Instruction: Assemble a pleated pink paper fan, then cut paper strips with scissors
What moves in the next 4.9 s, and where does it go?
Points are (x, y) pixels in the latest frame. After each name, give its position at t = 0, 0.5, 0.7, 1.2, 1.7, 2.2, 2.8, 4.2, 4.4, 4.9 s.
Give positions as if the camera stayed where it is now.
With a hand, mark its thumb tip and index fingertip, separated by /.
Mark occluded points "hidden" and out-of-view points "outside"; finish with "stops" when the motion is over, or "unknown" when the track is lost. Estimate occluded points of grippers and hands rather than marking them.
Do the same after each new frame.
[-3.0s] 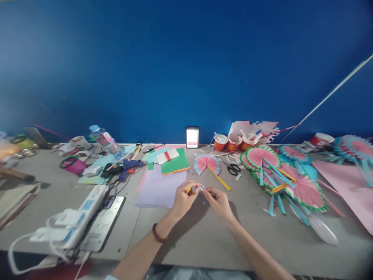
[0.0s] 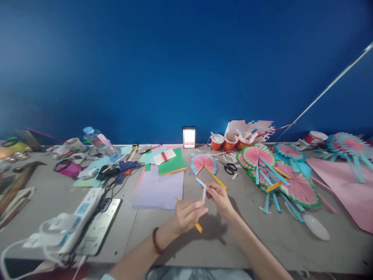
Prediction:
white tape roll: (202, 184) (202, 185) (202, 185) (207, 185) (234, 180) (250, 190) stops
yellow paper stick: (189, 215) (194, 221) (194, 222) (192, 229) (185, 217) (180, 208) (187, 193) (196, 172) stops
white strip of tape backing: (204, 194) (207, 196) (207, 197) (206, 200) (204, 199) (202, 199) (205, 184) (204, 150) (202, 151) (204, 153)
left hand: (199, 211)/(208, 211) (205, 220)/(211, 223) (206, 219)/(211, 221) (201, 214)/(205, 217) unknown
right hand: (205, 187)/(203, 190) (206, 187)/(203, 189) (207, 186)/(204, 189) (210, 194)/(205, 196) (236, 186)/(233, 184) (243, 194)/(240, 189) (209, 185)/(207, 189) (196, 169)/(202, 148) (196, 171)/(200, 150) (204, 161)/(204, 156)

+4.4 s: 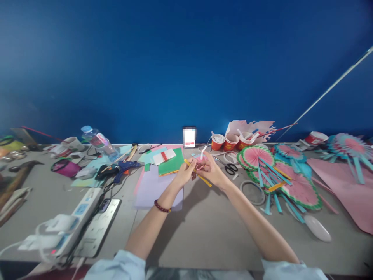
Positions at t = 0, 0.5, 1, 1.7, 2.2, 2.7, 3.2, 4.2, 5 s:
yellow paper stick: (198, 173) (199, 171) (200, 166) (204, 168) (201, 165) stops
white strip of tape backing: (203, 151) (205, 153) (200, 162) hidden hidden hidden hidden hidden hidden
left hand: (199, 159)/(197, 166) (194, 159)/(194, 159) (199, 161)/(199, 164) (199, 162)/(200, 164) (202, 165)/(203, 165) (203, 165)/(204, 166) (203, 167)/(205, 167) (198, 163)/(201, 166) (199, 162)/(200, 164)
right hand: (197, 171)/(201, 150) (206, 161)/(205, 156) (201, 166)/(200, 167) (202, 164)/(201, 165) (202, 164)/(201, 165) (202, 164)/(202, 166) (202, 164)/(203, 167) (202, 166)/(198, 165) (202, 165)/(202, 166)

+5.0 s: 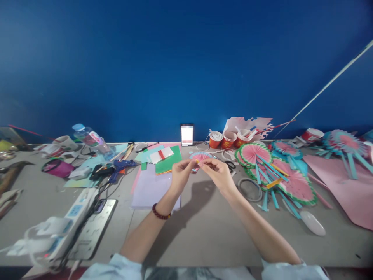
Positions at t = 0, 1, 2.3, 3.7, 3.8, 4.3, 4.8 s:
yellow paper stick: (200, 164) (200, 164) (200, 166) (201, 168) (201, 168) (204, 173) (203, 172)
left hand: (197, 160)/(198, 163) (200, 167)/(203, 166) (199, 167)/(201, 166) (194, 160)/(196, 164) stops
right hand: (201, 163)/(200, 165) (201, 163)/(202, 166) (200, 164)/(200, 166) (201, 168)/(200, 157) (202, 167)/(200, 158) (201, 167)/(199, 161) (200, 167)/(196, 163)

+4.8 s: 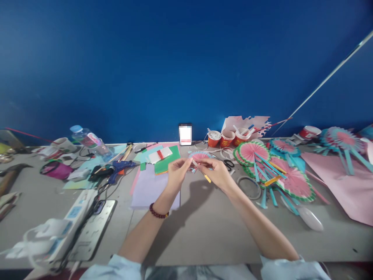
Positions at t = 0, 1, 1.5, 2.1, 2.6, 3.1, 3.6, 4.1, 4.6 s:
yellow paper stick: (202, 171) (206, 175) (201, 171) (200, 164) (198, 157) (199, 157) (198, 159) (197, 157) (199, 162)
white strip of tape backing: (195, 163) (194, 163) (191, 162) (193, 154) (197, 151) (199, 152) (197, 155) (194, 151) (194, 151)
left hand: (193, 158)/(194, 163) (191, 156)/(192, 161) (185, 153)/(186, 158) (192, 161)/(194, 159) (197, 165)/(200, 164) (196, 167)/(200, 165) (196, 164)/(197, 165) (197, 163)/(196, 161) (196, 163)/(197, 161)
right hand: (198, 166)/(194, 162) (197, 168)/(198, 172) (198, 170)/(194, 168) (198, 165)/(198, 164) (200, 164)/(198, 164) (201, 166)/(197, 166) (199, 165)/(198, 166) (200, 165)/(198, 165) (199, 164)/(196, 163)

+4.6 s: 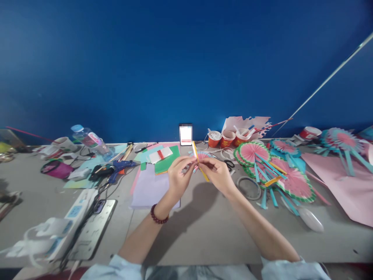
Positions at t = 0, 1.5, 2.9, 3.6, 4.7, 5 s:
yellow paper stick: (199, 162) (199, 159) (196, 159) (198, 161) (210, 169) (213, 170)
white strip of tape backing: (195, 151) (198, 156) (189, 153) (168, 152) (174, 157) (174, 157)
left hand: (196, 163)/(197, 162) (196, 165)/(198, 165) (189, 160)/(191, 161) (166, 148)/(165, 148) (192, 173)/(196, 168) (198, 177)/(199, 178)
right hand: (199, 164)/(197, 163) (200, 165)/(198, 166) (199, 165)/(199, 165) (199, 163)/(199, 164) (209, 172)/(208, 165) (212, 173)/(213, 170)

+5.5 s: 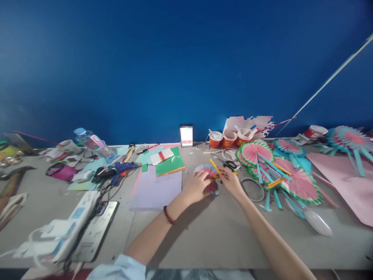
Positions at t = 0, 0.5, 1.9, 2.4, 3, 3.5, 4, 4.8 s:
yellow paper stick: (217, 170) (216, 170) (211, 177) stops
small pink and blue pleated fan: (206, 178) (206, 184) (203, 192) stops
left hand: (212, 194)/(213, 184) (212, 196)/(210, 181) (202, 192)/(205, 192) (201, 191)/(204, 191) (201, 192)/(203, 188) (201, 192)/(205, 190) stops
right hand: (217, 174)/(216, 170) (218, 173)/(215, 174) (213, 189)/(207, 190) (213, 190)/(206, 191) (211, 190)/(205, 192) (210, 191)/(205, 193) (209, 192)/(205, 193) (216, 197)/(211, 199)

